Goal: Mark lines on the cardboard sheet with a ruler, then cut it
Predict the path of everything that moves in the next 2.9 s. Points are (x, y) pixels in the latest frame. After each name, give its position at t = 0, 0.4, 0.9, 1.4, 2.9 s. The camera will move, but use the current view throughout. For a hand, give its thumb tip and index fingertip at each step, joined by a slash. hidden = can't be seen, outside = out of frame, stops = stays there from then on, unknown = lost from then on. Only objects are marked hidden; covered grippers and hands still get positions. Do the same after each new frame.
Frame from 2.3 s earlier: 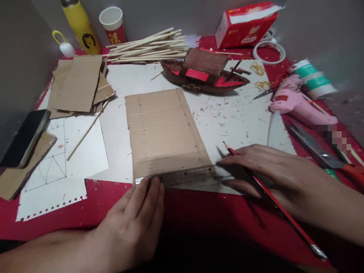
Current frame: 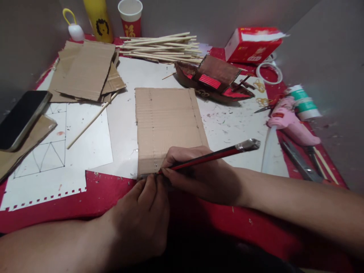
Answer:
metal ruler: (152, 175) (158, 176) (172, 178) (179, 177) (186, 177)
red and black pencil: (210, 157) (218, 155) (236, 156) (250, 156) (296, 159)
right hand: (166, 171)/(176, 180) (171, 169)/(180, 178) (182, 170)/(188, 179) (192, 168)/(195, 178) (219, 164)/(220, 175)

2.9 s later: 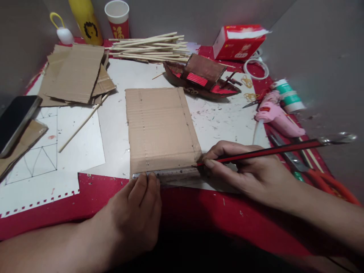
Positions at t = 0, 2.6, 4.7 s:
marked cardboard sheet: (160, 132) (160, 132) (109, 64)
metal ruler: (176, 174) (115, 115) hidden
red and black pencil: (273, 151) outside hidden
large scissors with green and orange handles: (301, 167) (301, 167) outside
left hand: (151, 205)/(161, 187) (111, 122)/(106, 113) (75, 100)/(87, 94)
right hand: (206, 160)/(207, 170) outside/(248, 227) (332, 214)/(306, 213)

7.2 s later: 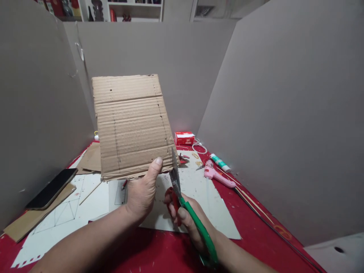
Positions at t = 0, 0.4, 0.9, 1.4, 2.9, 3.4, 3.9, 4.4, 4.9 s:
marked cardboard sheet: (133, 127) (135, 126) (137, 125) (138, 125) (142, 151) stops
large scissors with green and orange handles: (180, 197) (179, 198) (180, 200) (180, 198) (185, 196) stops
left hand: (158, 158)/(154, 152) (159, 159)/(159, 161) (161, 160)/(160, 158) (169, 170)/(165, 169) (141, 165)/(138, 156) stops
right hand: (178, 209)/(167, 207) (178, 208)/(168, 213) (176, 208)/(171, 226) (178, 209)/(169, 217) (184, 204)/(186, 220) (183, 207)/(187, 227) (185, 206)/(182, 221) (184, 207)/(185, 226) (183, 205)/(184, 226)

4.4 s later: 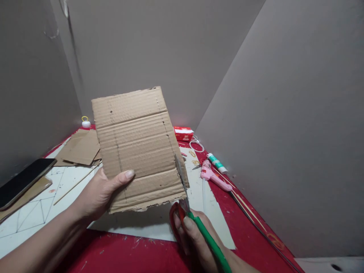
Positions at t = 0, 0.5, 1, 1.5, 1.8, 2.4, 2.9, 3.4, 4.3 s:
marked cardboard sheet: (138, 149) (138, 149) (139, 155) (139, 154) (140, 155) (140, 157) (141, 158) (142, 164) (142, 164)
right hand: (183, 220)/(179, 239) (182, 219)/(179, 240) (184, 216)/(179, 230) (183, 216)/(182, 240) (183, 217)/(182, 242) (183, 213)/(180, 236) (184, 217)/(181, 241) (188, 217)/(167, 230) (188, 216)/(182, 238)

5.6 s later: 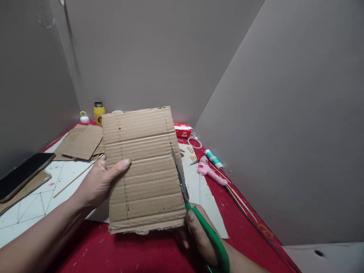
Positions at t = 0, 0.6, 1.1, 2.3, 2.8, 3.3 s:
marked cardboard sheet: (144, 168) (146, 173) (147, 174) (148, 177) (149, 197) (151, 194)
large scissors with green and orange handles: (187, 202) (189, 201) (190, 202) (191, 201) (195, 204) (196, 206)
right hand: (186, 211)/(174, 231) (187, 209)/(162, 217) (186, 211)/(172, 229) (186, 206)/(159, 202) (186, 213)/(177, 231) (174, 194)/(162, 202)

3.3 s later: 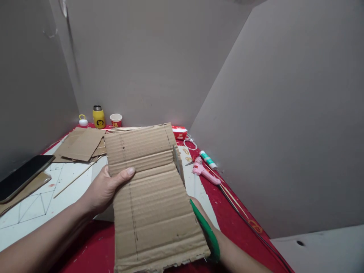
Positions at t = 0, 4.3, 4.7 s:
marked cardboard sheet: (151, 193) (154, 214) (153, 215)
left hand: (135, 169)/(139, 159) (140, 178)/(143, 165) (140, 178)/(143, 164)
right hand: (172, 193)/(161, 201) (170, 202)/(163, 207) (171, 204)/(166, 212)

